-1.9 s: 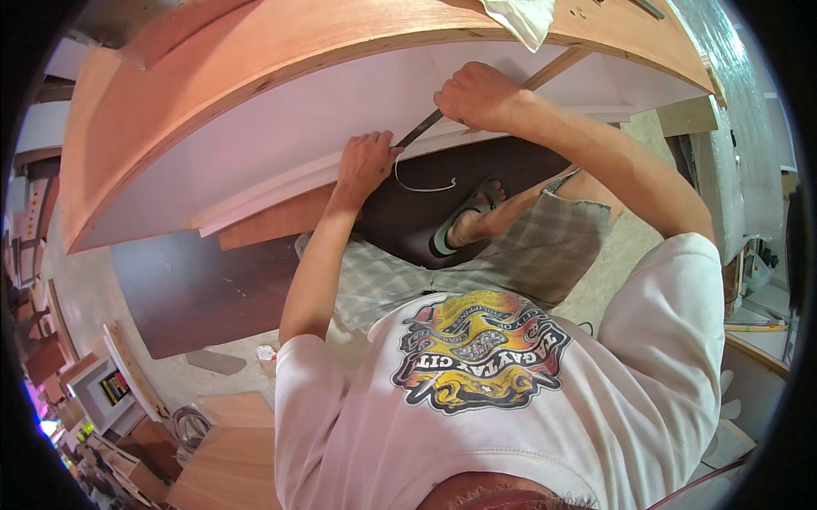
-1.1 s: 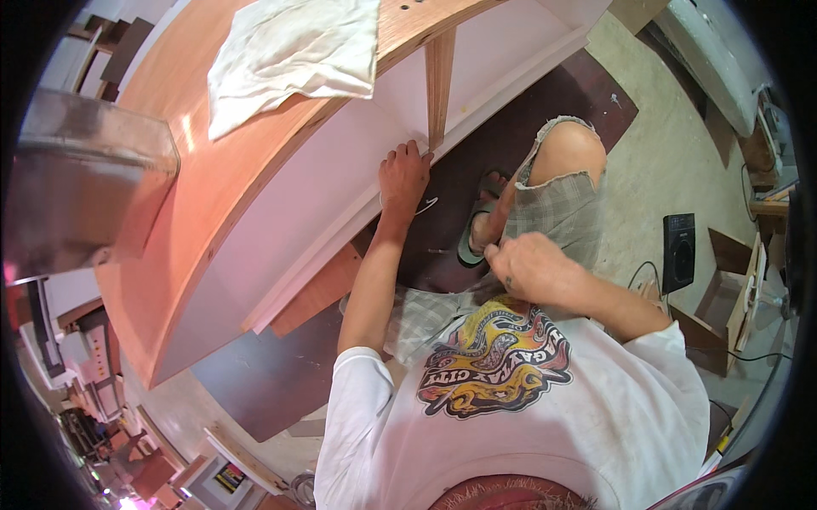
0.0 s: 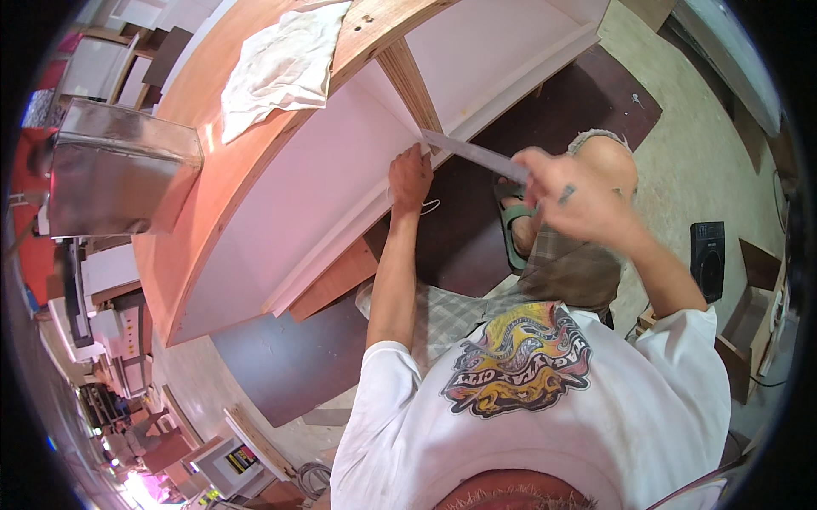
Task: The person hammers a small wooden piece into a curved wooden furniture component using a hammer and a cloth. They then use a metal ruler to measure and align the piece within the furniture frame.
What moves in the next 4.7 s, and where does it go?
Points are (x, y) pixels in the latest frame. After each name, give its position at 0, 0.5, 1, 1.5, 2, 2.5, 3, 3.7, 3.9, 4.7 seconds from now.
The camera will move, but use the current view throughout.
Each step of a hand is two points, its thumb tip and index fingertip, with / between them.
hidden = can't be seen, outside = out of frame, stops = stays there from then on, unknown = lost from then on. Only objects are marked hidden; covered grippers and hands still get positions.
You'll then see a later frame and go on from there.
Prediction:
metal ruler: (483, 157) (432, 169) (413, 158) (412, 157) (413, 159) (415, 163) (421, 154) stops
left hand: (424, 156)/(418, 147) (431, 189)/(426, 205) (384, 175)/(382, 174) (381, 176)/(381, 175) (385, 178)/(384, 176) (385, 181)/(386, 178) (393, 174)/(391, 173) stops
right hand: (531, 188)/(518, 171) (393, 217)/(411, 203) (453, 114)/(453, 112) (448, 139)/(459, 143) (445, 140)/(444, 144) (447, 144)/(443, 152) (474, 123)/(468, 139) (476, 134)/(472, 143) (476, 133)/(471, 142) (476, 129)/(464, 130)

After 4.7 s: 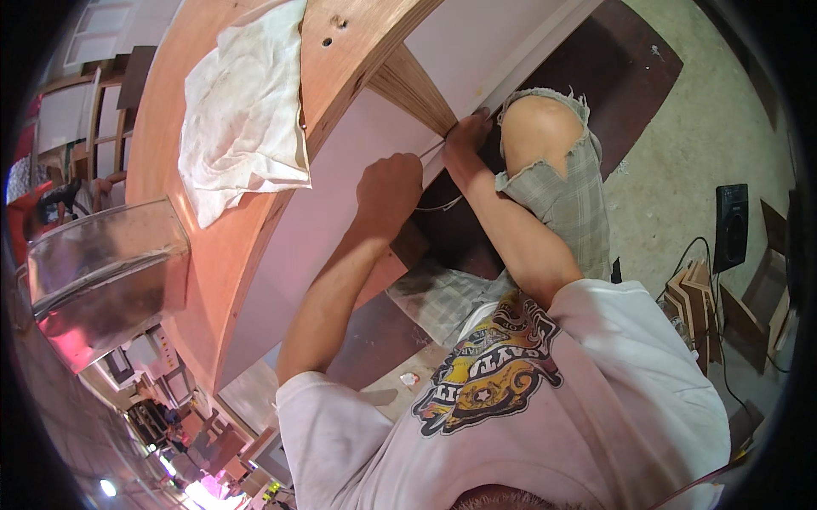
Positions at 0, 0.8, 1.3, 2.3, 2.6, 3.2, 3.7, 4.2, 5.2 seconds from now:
metal ruler: (431, 149) (431, 157) (434, 149) (507, 254) (499, 249) (475, 240) (475, 236) (482, 222) (426, 197)
left hand: (408, 179)/(407, 176) (411, 187)/(409, 182) (413, 173)/(412, 176) (443, 150)/(433, 134) (443, 149)/(436, 133) (445, 149)/(434, 148) (441, 153)/(431, 150) (445, 148)/(433, 143) (378, 215)/(374, 210)
right hand: (488, 106)/(474, 106) (484, 108)/(483, 116) (488, 110)/(485, 118) (491, 225)/(489, 218) (493, 228)/(490, 210) (472, 218)/(469, 206) (472, 219)/(471, 203) (478, 201)/(471, 195) (477, 170)/(463, 170)

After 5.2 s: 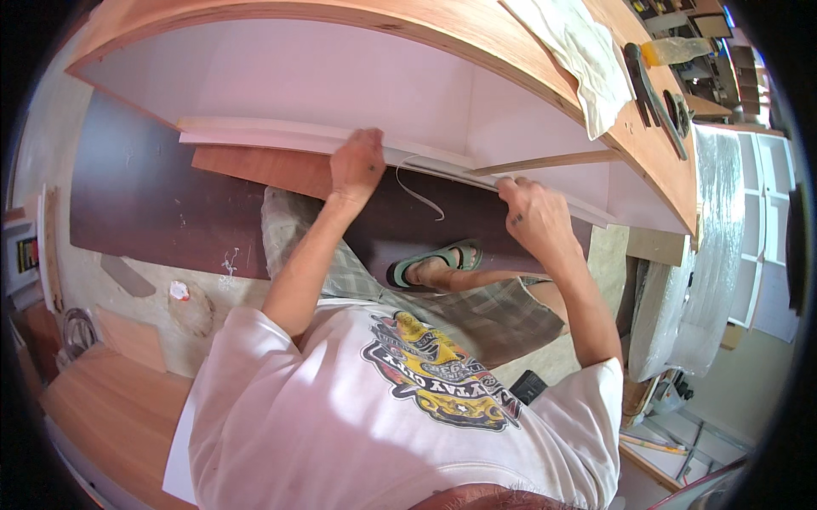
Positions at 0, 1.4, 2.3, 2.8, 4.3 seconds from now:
metal ruler: (460, 176) (437, 148) (434, 150) (437, 157) (450, 155)
thin white edge trimming strip: (416, 195) (416, 195) (416, 195) (416, 195) (466, 207)
left hand: (380, 140)/(378, 134) (399, 161)/(406, 138) (403, 159)/(400, 146) (396, 160)/(397, 150) (417, 165)/(410, 155)
right hand: (513, 203)/(506, 194) (478, 150)/(476, 147) (475, 152)/(472, 152) (481, 160)/(474, 154) (493, 157)/(495, 158)

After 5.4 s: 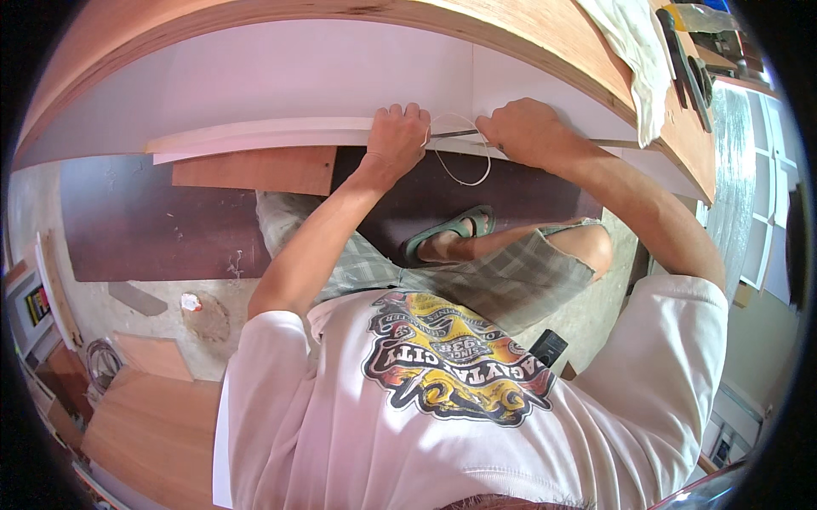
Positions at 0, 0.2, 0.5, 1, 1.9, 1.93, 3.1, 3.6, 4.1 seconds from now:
metal ruler: (460, 133) (468, 125) (467, 129) (479, 127) (480, 126) (476, 127) (481, 133) (481, 133) (488, 131)
thin white edge trimming strip: (470, 182) (468, 156) (475, 166) (475, 161) (479, 165) (475, 168) (456, 163) (454, 154) (440, 154)
left hand: (426, 135)/(414, 125) (436, 135)/(423, 122) (435, 134)/(422, 126) (445, 140)/(432, 126) (448, 141)/(444, 121) (444, 141)/(441, 122) (444, 138)/(440, 135) (447, 144)/(442, 141) (451, 131)/(446, 130)
right hand: (499, 133)/(499, 134) (514, 126)/(511, 124) (516, 130)/(513, 128) (523, 130)/(524, 130) (519, 125)/(518, 127) (518, 126)/(516, 127) (516, 159)/(480, 127) (526, 153)/(487, 129) (538, 137)/(495, 125)

